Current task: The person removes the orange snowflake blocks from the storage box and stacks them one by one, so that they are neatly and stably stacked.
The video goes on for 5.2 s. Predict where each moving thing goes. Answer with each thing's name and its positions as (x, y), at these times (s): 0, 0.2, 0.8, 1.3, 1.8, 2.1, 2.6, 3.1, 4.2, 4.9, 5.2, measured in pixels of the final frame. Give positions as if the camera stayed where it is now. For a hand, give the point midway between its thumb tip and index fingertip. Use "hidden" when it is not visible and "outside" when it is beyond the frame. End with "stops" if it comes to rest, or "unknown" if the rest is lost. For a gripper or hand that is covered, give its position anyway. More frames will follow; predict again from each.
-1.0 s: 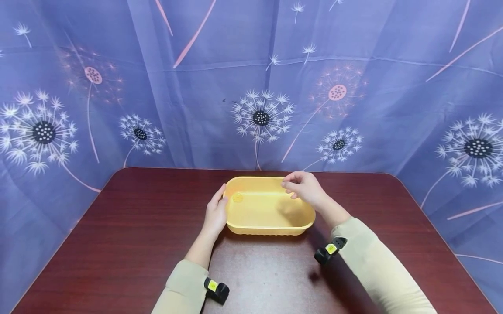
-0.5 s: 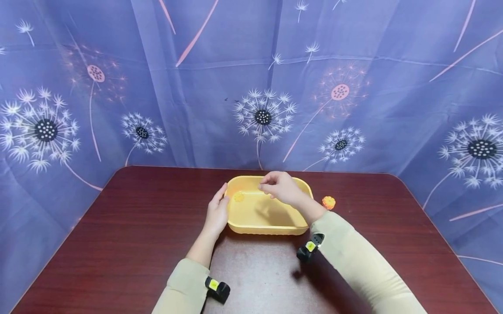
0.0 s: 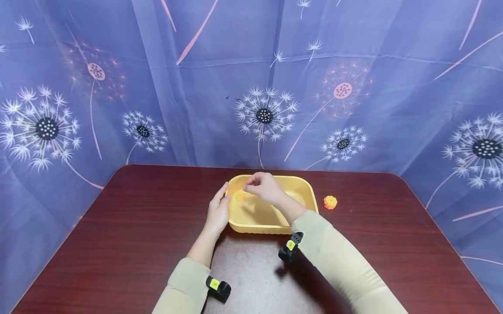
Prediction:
yellow-orange snowflake block: (240, 196) (240, 196) (240, 196) (241, 197) (242, 198) (242, 200) (241, 199) (242, 199) (252, 192) (271, 189) (276, 189)
right hand: (248, 188) (245, 189) (243, 194) (242, 196) (243, 202) (244, 202) (243, 201) (246, 199) (256, 190) (275, 187) (280, 188)

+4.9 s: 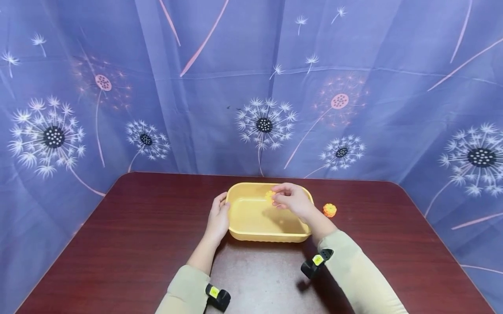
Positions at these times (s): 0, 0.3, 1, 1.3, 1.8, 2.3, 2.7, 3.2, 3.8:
yellow-orange snowflake block: (270, 195) (275, 196) (287, 191) (295, 190) (309, 191) (324, 191) (330, 195) (331, 202) (331, 206)
right hand: (275, 194) (280, 195) (292, 190) (299, 188) (314, 190) (329, 189) (336, 194) (337, 200) (337, 204)

